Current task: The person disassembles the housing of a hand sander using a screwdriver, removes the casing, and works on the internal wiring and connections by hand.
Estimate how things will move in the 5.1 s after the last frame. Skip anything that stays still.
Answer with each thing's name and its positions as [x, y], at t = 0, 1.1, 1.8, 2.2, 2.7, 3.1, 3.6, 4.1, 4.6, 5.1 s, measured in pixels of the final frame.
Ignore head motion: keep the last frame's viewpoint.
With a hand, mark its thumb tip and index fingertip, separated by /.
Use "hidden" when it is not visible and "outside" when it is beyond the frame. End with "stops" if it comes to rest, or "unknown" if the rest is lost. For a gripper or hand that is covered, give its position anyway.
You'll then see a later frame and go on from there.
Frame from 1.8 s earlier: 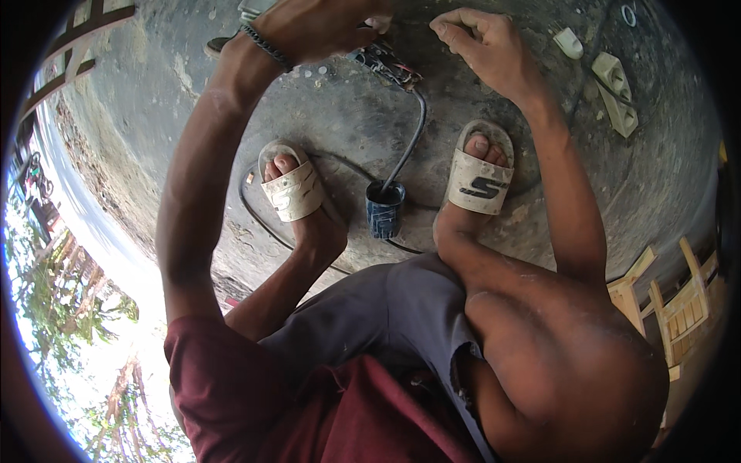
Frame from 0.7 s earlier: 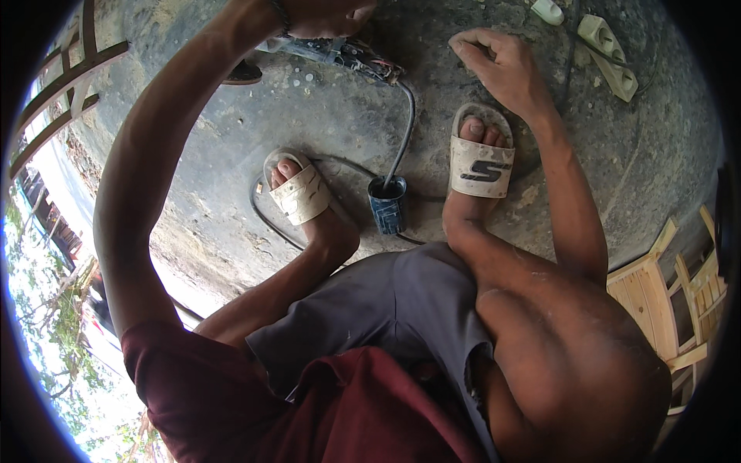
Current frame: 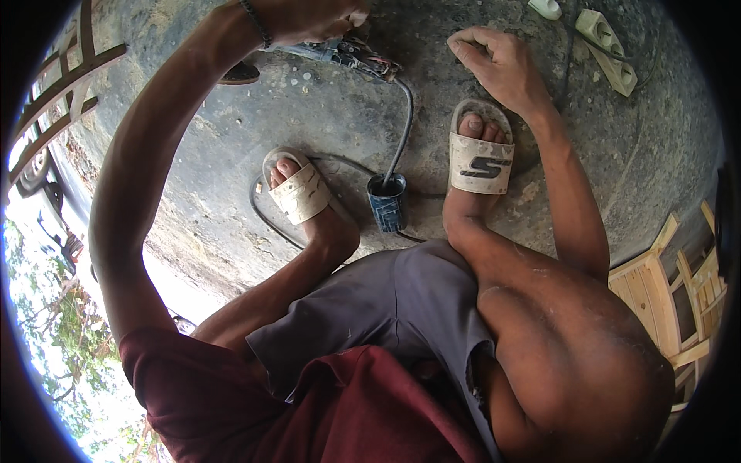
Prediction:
left hand: [343, 24]/[344, 15] [372, 31]/[363, 29] [357, 33]/[350, 24] [345, 24]/[347, 20] [341, 27]/[341, 22] [346, 25]/[344, 20] [344, 25]/[341, 21] [343, 20]/[337, 17] [376, 47]/[362, 35] [353, 37]/[351, 22]
right hand: [456, 46]/[454, 41] [461, 53]/[459, 48] [452, 52]/[446, 43] [408, 41]/[401, 39] [372, 36]/[374, 38] [365, 29]/[372, 35] [359, 34]/[359, 38] [360, 28]/[360, 45] [392, 35]/[395, 44] [397, 37]/[396, 44]

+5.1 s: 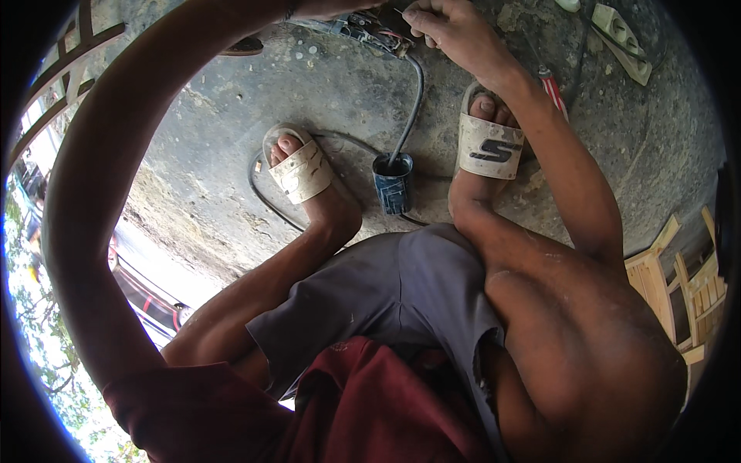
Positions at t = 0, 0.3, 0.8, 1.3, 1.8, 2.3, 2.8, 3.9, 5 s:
left hand: [368, 11]/outside [352, 1]/outside [336, 15]/outside [342, 13]/outside [344, 13]/outside [344, 12]/outside [346, 13]/outside [378, 18]/outside [418, 33]/[416, 23]
right hand: [413, 13]/[411, 21] [414, 3]/[409, 6] [378, 0]/outside [373, 1]/outside outside outside outside [403, 2]/[398, 3] [487, 16]/[480, 7]

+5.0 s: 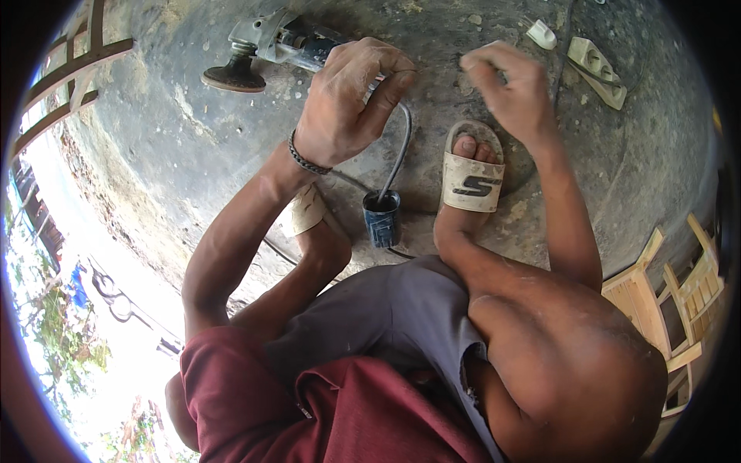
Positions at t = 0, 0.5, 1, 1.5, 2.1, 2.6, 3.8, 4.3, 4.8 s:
short thin piece of wire: hidden [437, 79] [444, 88] [440, 84] [430, 82] [427, 87] [425, 89] [439, 88] [437, 106]
left hand: [405, 82]/[403, 72] [423, 91]/[423, 76] [426, 95]/[427, 84] [424, 93]/[425, 82] [414, 90]/[414, 80] [420, 90]/[412, 89] [420, 89]/[407, 93] [423, 101]/[426, 63] [421, 110]/[425, 99]
right hand: [467, 61]/[460, 52] [447, 92]/[446, 62] [447, 88]/[458, 87] [446, 90]/[452, 90] [444, 87]/[441, 75] [435, 96]/[430, 93] [437, 99]/[430, 91] [448, 94]/[442, 87] [443, 113]/[438, 112]

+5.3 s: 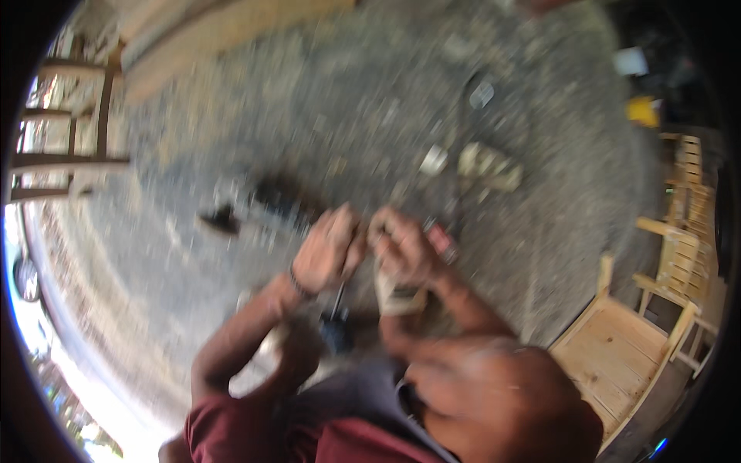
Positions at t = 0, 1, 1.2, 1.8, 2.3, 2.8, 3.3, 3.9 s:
short thin piece of wire: [375, 224] [424, 173] [413, 175] [406, 169] [399, 187] [398, 215] [388, 197] [385, 203]
left hand: [362, 243]/[357, 234] [416, 169]/[413, 175] [403, 176]/[404, 181] [392, 165]/[408, 183] [386, 183]/[393, 192] [388, 220]/[392, 214] [380, 196]/[372, 196] [381, 211]/[375, 201]
right hand: [371, 240]/[373, 236] [430, 174]/[431, 174] [419, 177]/[417, 175] [419, 179]/[411, 163] [416, 185]/[408, 176] [399, 216]/[413, 195] [396, 201]/[409, 187] [391, 204]/[404, 188]

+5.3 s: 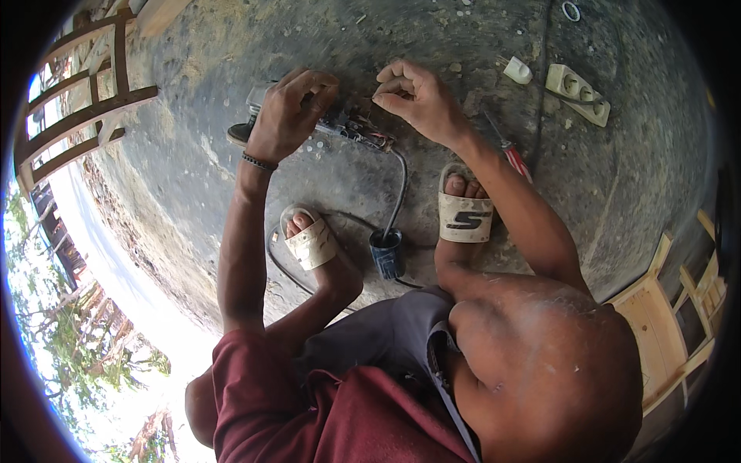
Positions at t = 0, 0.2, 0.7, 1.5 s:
short thin piece of wire: [370, 96] [360, 105] [358, 107] hidden
left hand: [337, 94]/[333, 85] [340, 112]/[343, 97] [349, 112]/[351, 101] [356, 107]/[353, 108]
right hand: [376, 100]/[377, 82] [371, 104]/[374, 90] [367, 109]/[370, 96] [367, 112]/[370, 96]

